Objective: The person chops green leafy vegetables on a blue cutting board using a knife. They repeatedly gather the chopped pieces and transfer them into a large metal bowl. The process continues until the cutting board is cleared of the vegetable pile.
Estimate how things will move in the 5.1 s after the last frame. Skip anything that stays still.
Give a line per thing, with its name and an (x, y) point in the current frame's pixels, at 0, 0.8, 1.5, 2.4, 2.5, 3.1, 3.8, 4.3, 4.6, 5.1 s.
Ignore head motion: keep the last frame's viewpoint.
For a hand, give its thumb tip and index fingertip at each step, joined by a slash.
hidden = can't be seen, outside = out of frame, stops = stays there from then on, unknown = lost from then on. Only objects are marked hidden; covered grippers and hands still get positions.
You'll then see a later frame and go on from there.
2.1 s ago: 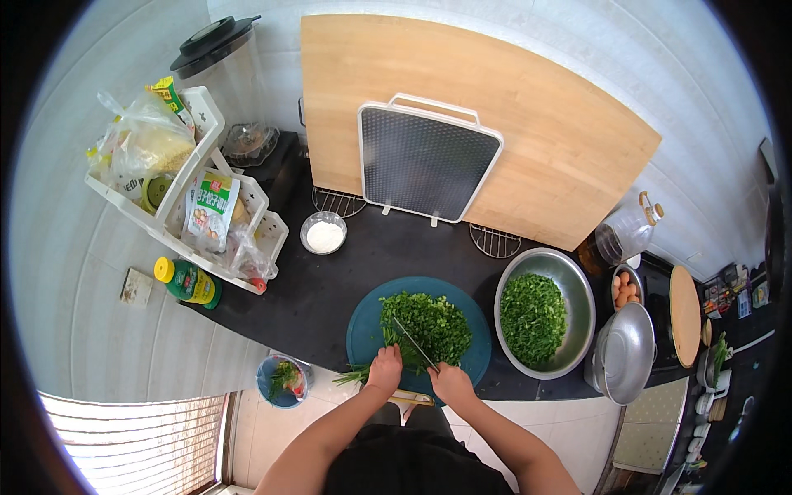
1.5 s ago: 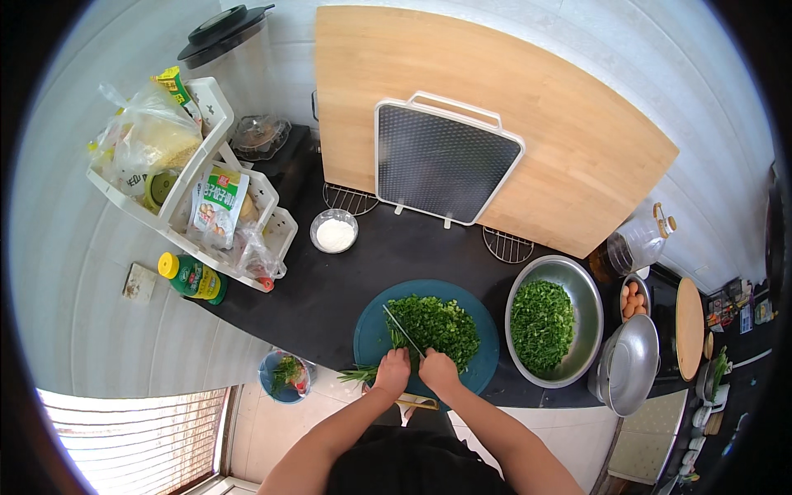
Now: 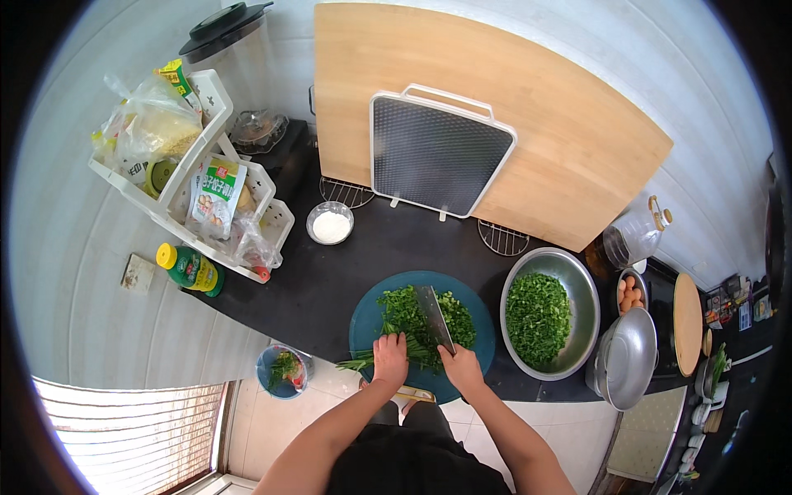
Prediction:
steel cleaver with black handle: (437, 323) (440, 334) (439, 333) (437, 336) (436, 337) (418, 345) (401, 337) (409, 322) (421, 330) (418, 346)
left hand: (402, 356)/(402, 333) (398, 319)/(390, 308) (385, 317)/(377, 311) (405, 366)/(395, 333) (399, 361)/(396, 334) (391, 355)/(391, 336) (398, 356)/(395, 346) (399, 360)/(396, 343) (406, 362)/(395, 339) (400, 359)/(399, 346)
right hand: (439, 347)/(447, 355) (447, 362)/(457, 374) (446, 361)/(458, 373) (447, 364)/(458, 373) (448, 366)/(455, 373) (431, 372)/(440, 379) (419, 360)/(426, 365) (419, 351)/(427, 356) (435, 355)/(443, 362) (428, 368)/(439, 377)

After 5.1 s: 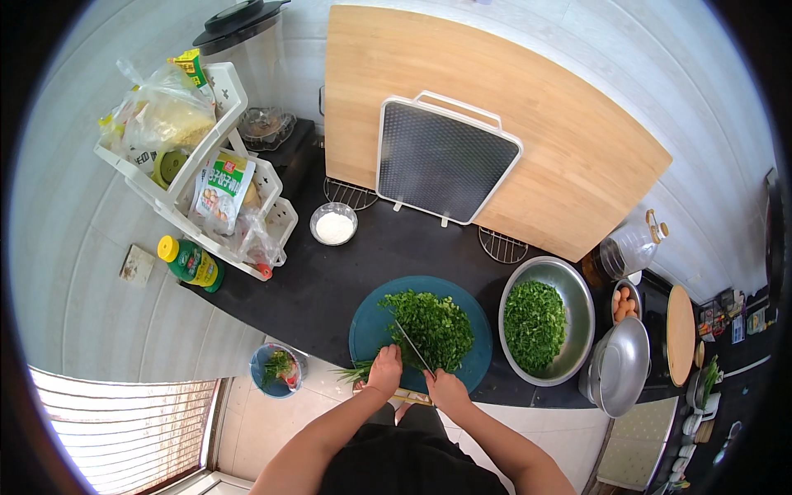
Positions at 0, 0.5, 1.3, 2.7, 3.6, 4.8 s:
steel cleaver with black handle: (416, 349) (403, 339) (422, 337) (418, 338) (411, 325) (459, 335)
right hand: (426, 371)/(436, 381) (415, 365)/(424, 373) (433, 362)/(443, 369) (428, 363)/(438, 371) (418, 352)/(424, 355) (462, 366)/(465, 371)

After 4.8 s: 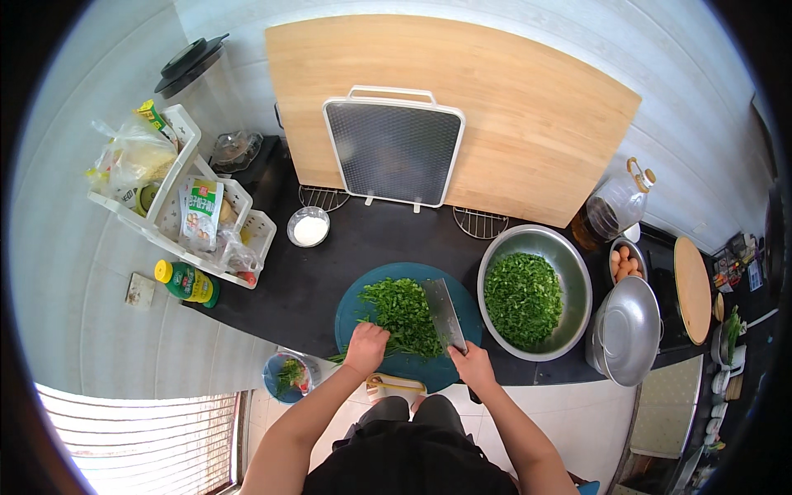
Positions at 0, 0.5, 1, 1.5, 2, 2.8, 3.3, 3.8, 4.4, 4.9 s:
steel cleaver with black handle: (444, 318) (419, 327) (404, 333) (396, 339) (387, 308) (375, 325) (404, 318) (401, 340) (399, 327) (373, 331)
right hand: (450, 349)/(457, 354) (434, 354)/(442, 359) (423, 359)/(429, 363) (412, 361)/(425, 369) (399, 334)/(408, 342) (396, 346)/(407, 351) (417, 343)/(428, 351) (416, 363)/(426, 368) (410, 353)/(419, 359) (401, 354)/(405, 354)

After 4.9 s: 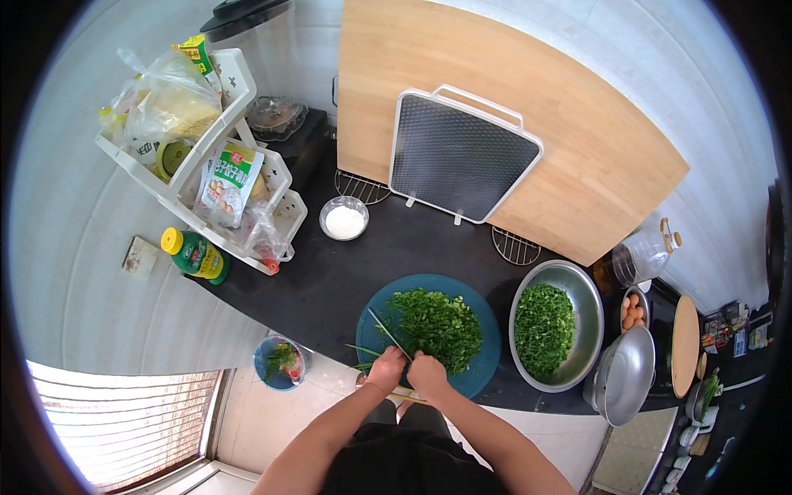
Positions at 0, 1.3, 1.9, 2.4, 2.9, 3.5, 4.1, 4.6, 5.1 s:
steel cleaver with black handle: (391, 337) (453, 336) (445, 342) (443, 344) (441, 344) (424, 350) (398, 342) (418, 347) (393, 335)
left hand: (401, 364)/(407, 357) (409, 353)/(397, 341) (396, 364)/(395, 344) (410, 350)/(413, 344) (383, 360)/(388, 350) (396, 360)/(398, 359) (403, 365)/(405, 362) stops
right hand: (417, 365)/(419, 365) (454, 366)/(457, 371) (451, 373)/(457, 377) (450, 374)/(458, 381) (448, 375)/(457, 382) (437, 377)/(442, 379) (416, 366)/(424, 370) (430, 372)/(439, 378) (411, 358)/(418, 364)

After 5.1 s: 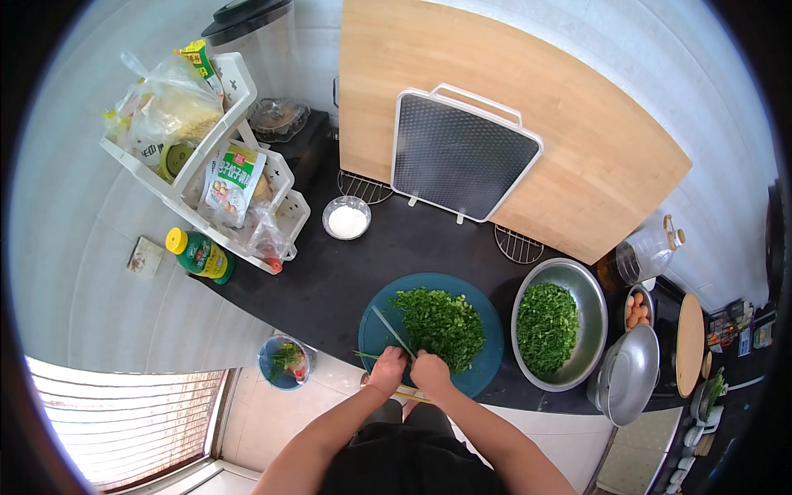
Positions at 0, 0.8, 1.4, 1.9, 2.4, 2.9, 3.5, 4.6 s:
steel cleaver with black handle: (395, 334) (414, 350) (420, 328) (400, 352) (433, 331) (411, 349) (415, 329) (424, 337)
right hand: (412, 357)/(419, 363) (430, 375)/(438, 379) (426, 357)/(433, 362) (423, 380)/(425, 377) (438, 360)/(444, 366) (424, 374)/(435, 382) (422, 356)/(428, 363) (434, 367)/(441, 371)

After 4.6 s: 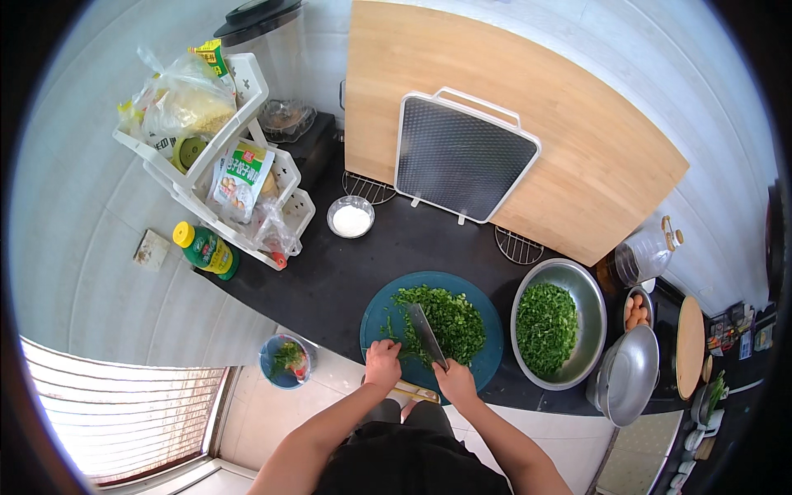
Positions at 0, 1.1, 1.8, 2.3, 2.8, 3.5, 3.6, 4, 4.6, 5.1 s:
steel cleaver with black handle: (426, 335) (411, 349) (414, 343) (389, 332) (413, 350) (425, 328) (426, 333) (419, 351) (391, 333) (408, 351)
right hand: (435, 364)/(442, 369) (422, 374)/(434, 380) (425, 366)/(437, 374) (407, 357)/(416, 359) (427, 374)/(437, 381) (431, 357)/(438, 363) (433, 361)/(441, 369) (429, 374)/(439, 377) (408, 358)/(417, 365) (422, 375)/(433, 382)

